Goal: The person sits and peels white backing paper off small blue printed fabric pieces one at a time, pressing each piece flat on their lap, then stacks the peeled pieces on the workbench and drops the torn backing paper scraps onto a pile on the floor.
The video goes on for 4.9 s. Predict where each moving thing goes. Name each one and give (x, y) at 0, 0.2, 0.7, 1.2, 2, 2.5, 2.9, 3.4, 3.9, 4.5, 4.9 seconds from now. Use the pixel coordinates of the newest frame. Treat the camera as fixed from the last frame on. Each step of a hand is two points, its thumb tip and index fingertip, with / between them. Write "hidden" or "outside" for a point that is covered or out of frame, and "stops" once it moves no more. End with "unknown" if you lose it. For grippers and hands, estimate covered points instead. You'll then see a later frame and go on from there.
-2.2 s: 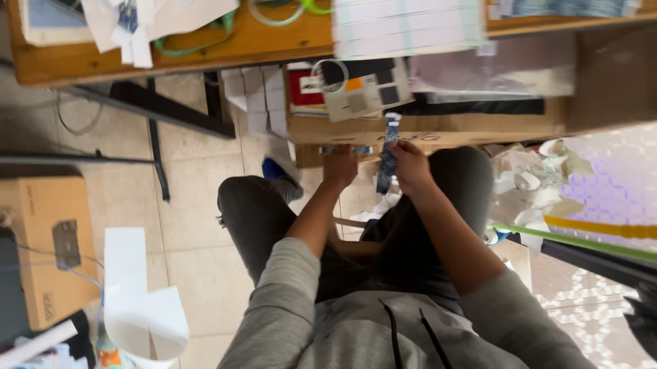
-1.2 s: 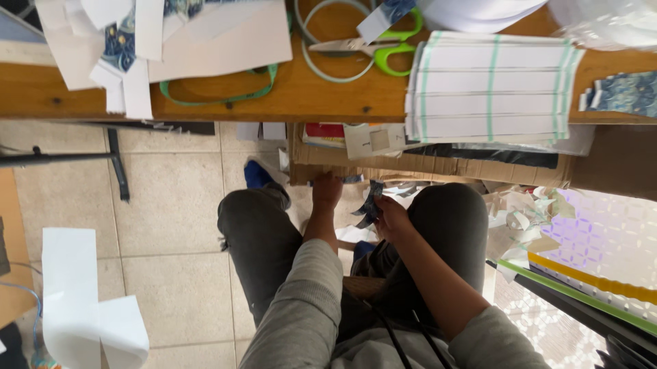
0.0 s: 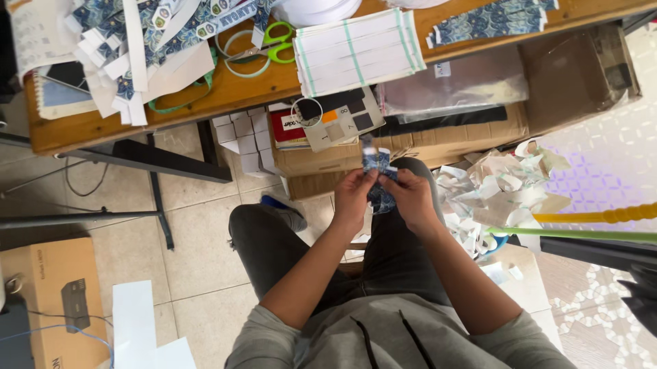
bunch of blue printed fabric strips: (382, 181) (386, 182) (409, 164) (512, 17) (486, 26) stops
white backing sheet with green lines: (358, 52) (358, 52) (358, 52) (358, 52) (360, 52) (377, 230) (405, 236) (399, 194) (373, 210) (373, 197) (378, 215)
bunch of blue printed fabric strips: hidden hidden hidden hidden hidden hidden (388, 191) (401, 145) (375, 169) (416, 169) (413, 178)
left hand: (374, 174)/(377, 174) (380, 187)/(379, 184) (396, 189)/(400, 175) (466, 23)/(461, 16) (344, 99)/(345, 86) (365, 222)/(363, 214) (371, 248)/(362, 241) (241, 176)/(243, 177) (374, 215)/(375, 189) (366, 221)/(367, 217) (366, 223)/(370, 220)
right hand: (382, 178)/(380, 179) (387, 180)/(385, 183) (413, 164)/(401, 164) (530, 6)/(533, 18) (409, 170)/(419, 154) (377, 215)/(375, 207) (412, 194)/(406, 196) (435, 171)/(428, 171) (390, 197)/(378, 193) (392, 180)/(386, 175) (401, 181)/(391, 173)

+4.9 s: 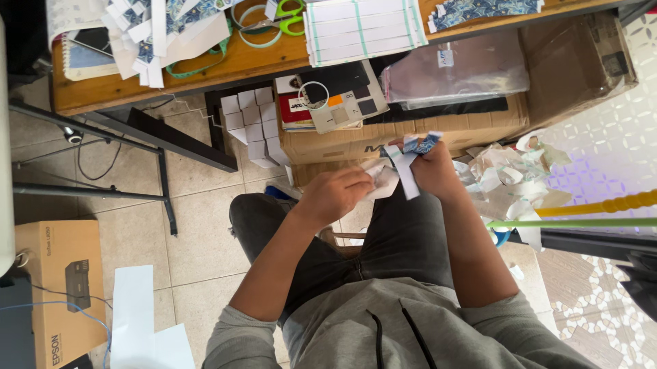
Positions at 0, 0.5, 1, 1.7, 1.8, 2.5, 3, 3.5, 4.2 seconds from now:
white backing sheet with green lines: (379, 179) (343, 173) (305, 199) (287, 167) (310, 166) (474, 195) (491, 183) hidden hidden
bunch of blue printed fabric strips: (414, 152) (480, 149) (368, 190) (443, 174) (459, 186) (523, 222) (530, 207) (424, 189) (367, 192)
left hand: (367, 187)/(370, 185) (339, 188)/(331, 185) (313, 200)/(310, 187) (282, 154)/(285, 143) (308, 151)/(309, 143) (458, 202)/(460, 194) (465, 205)/(460, 188) (410, 188)/(417, 188) (345, 178)/(355, 177)
right hand: (402, 155)/(392, 147) (465, 147)/(457, 140) (369, 200)/(357, 191) (462, 160)/(467, 154) (474, 163)/(476, 158) (495, 215)/(495, 210) (525, 197)/(517, 197) (453, 162)/(431, 164) (384, 196)/(387, 190)

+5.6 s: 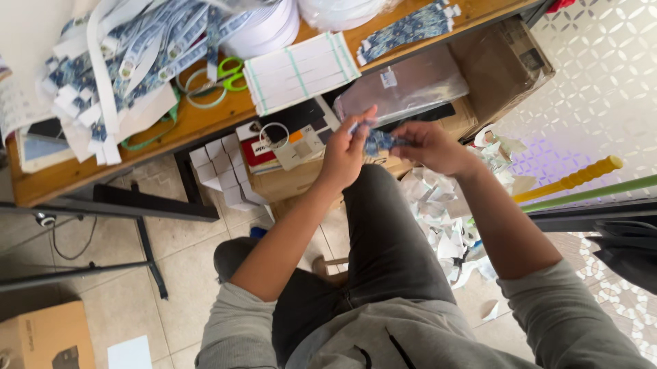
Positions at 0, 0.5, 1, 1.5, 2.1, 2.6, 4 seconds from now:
bunch of blue printed fabric strips: (378, 139) (390, 47) (406, 24) (400, 32) stops
white backing sheet with green lines: (302, 72) (302, 72) (302, 72) (293, 79) (356, 212) (398, 200) (329, 235)
bunch of blue printed fabric strips: hidden hidden hidden hidden hidden (375, 171) (376, 188)
left hand: (368, 130)/(378, 117) (372, 41)/(377, 39) (368, 35)/(359, 23) (290, 111)/(290, 96) (342, 187)/(342, 180) (269, 197)/(277, 196) (342, 233)/(325, 236)
right hand: (393, 158)/(387, 143) (419, 74)/(412, 69) (432, 21)/outside (377, 95)/(373, 85) (357, 186)/(356, 185) (411, 166)/(405, 174) (389, 166)/(376, 169)

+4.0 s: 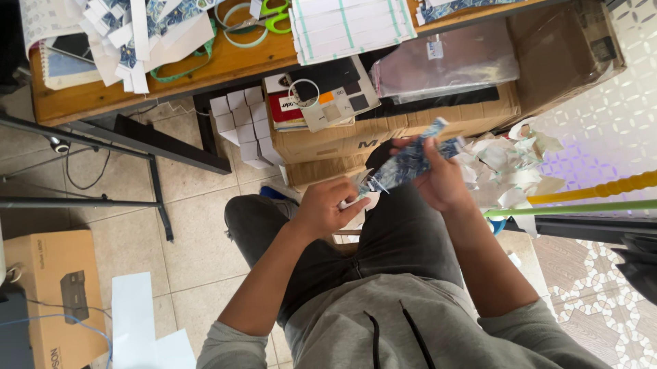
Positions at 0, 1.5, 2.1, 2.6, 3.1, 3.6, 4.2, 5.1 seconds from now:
white backing sheet with green lines: (354, 203) (375, 203) (394, 181) (386, 188) (401, 173) (421, 159) (412, 11) (524, 169)
bunch of blue printed fabric strips: (411, 162) (472, 141) (431, 165) (430, 155) (457, 154) (469, 134) outside outside
left hand: (368, 203)/(350, 203) (399, 196)/(398, 197) (410, 182)/(406, 178) (411, 184)/(402, 168) (418, 170)/(416, 171) (436, 164)/(427, 148) outside (433, 182)/(438, 153)
right hand: (428, 141)/(413, 143) (476, 126)/(475, 118) (439, 146)/(423, 144) (423, 155)/(419, 146) (455, 152)/(447, 141) (449, 141)/(439, 135) outside (543, 150)/(532, 152)

